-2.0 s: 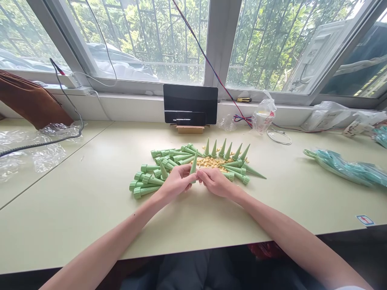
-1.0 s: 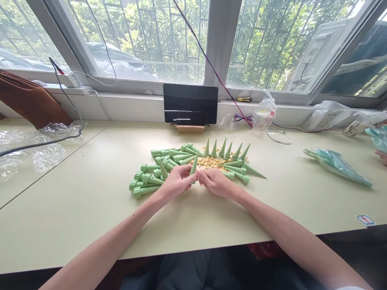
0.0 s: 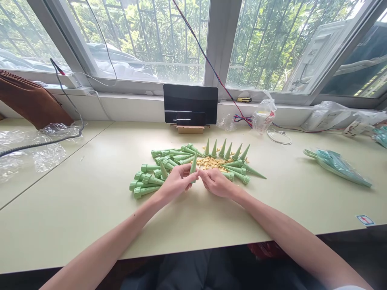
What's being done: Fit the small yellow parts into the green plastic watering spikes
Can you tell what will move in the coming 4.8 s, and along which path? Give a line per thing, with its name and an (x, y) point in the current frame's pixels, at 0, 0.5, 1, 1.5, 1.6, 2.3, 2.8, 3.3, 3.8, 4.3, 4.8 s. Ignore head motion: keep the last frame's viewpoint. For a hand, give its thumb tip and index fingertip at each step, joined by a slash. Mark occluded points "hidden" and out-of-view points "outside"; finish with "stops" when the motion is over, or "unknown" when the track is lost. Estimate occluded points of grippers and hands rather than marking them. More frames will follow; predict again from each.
green plastic watering spike: (193, 165) (193, 165) (194, 167) (189, 164) (190, 165) (202, 168) (213, 158) (215, 161) (216, 152) (218, 154) (218, 155)
left hand: (203, 174)/(201, 178) (202, 172)/(200, 177) (202, 173)/(201, 176) (196, 166)/(195, 168) (197, 168)/(195, 170) (202, 176)/(201, 177) (197, 169)/(198, 172) stops
right hand: (198, 171)/(208, 186) (199, 171)/(202, 182) (199, 169)/(208, 183) (206, 161)/(206, 171) (205, 162)/(205, 168) (203, 168)/(205, 172) (223, 152)/(222, 156) (219, 153)/(220, 161) (220, 152)/(216, 151) stops

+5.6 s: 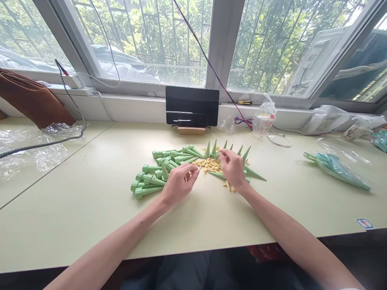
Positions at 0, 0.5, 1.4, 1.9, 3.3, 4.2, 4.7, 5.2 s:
left hand: (198, 171)/(199, 175) (199, 172)/(200, 176) (200, 173)/(201, 177) (200, 173)/(201, 178) (191, 173)/(191, 164) (191, 173)/(190, 167) (191, 173)/(189, 168) (188, 171)/(188, 165)
right hand: (221, 153)/(217, 153) (222, 153)/(218, 155) (223, 152)/(219, 154) (222, 152)/(221, 151) (199, 181)/(202, 188) stops

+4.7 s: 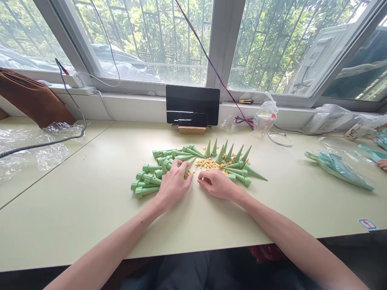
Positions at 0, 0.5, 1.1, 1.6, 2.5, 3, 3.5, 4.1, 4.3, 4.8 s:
green plastic watering spike: (190, 162) (189, 163) (191, 168) (192, 167) (194, 169) (196, 168) (197, 169) (185, 157) (180, 156) (180, 156)
left hand: (191, 173)/(190, 167) (189, 171)/(189, 165) (189, 172)/(189, 168) (189, 171)/(190, 169) (193, 172)/(194, 170) (196, 172)/(197, 169) (197, 173)/(199, 170) (192, 161)/(188, 166) (188, 158)/(184, 166) (188, 158)/(184, 166)
right hand: (200, 181)/(202, 185) (201, 181)/(202, 186) (201, 181)/(201, 186) (201, 182)/(201, 185) (201, 182)/(200, 185) (202, 182)/(201, 184) (202, 182)/(201, 185) (201, 181)/(202, 185) (202, 175)/(201, 179) (200, 183)/(189, 175)

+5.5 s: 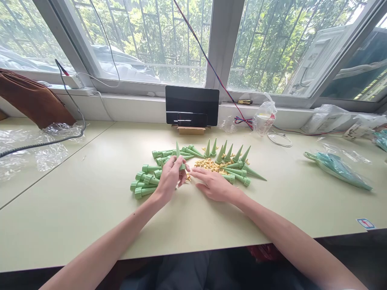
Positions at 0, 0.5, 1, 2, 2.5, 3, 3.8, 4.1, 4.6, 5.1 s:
green plastic watering spike: (180, 160) (180, 166) (179, 166) (178, 166) (187, 165) (193, 161) (195, 161) stops
left hand: (185, 157)/(185, 164) (181, 159)/(183, 164) (180, 159)/(182, 170) (181, 160)/(184, 164) (191, 160)/(188, 166) (199, 166)/(199, 170) (201, 170)/(200, 165) (202, 172)/(201, 168) stops
right hand: (198, 184)/(187, 175) (200, 179)/(194, 180) (202, 179)/(197, 180) (201, 178)/(197, 180) (201, 175)/(198, 179) (200, 173)/(197, 175) (203, 171)/(199, 172) (202, 172)/(198, 172) (202, 172)/(199, 173) (202, 172)/(199, 176)

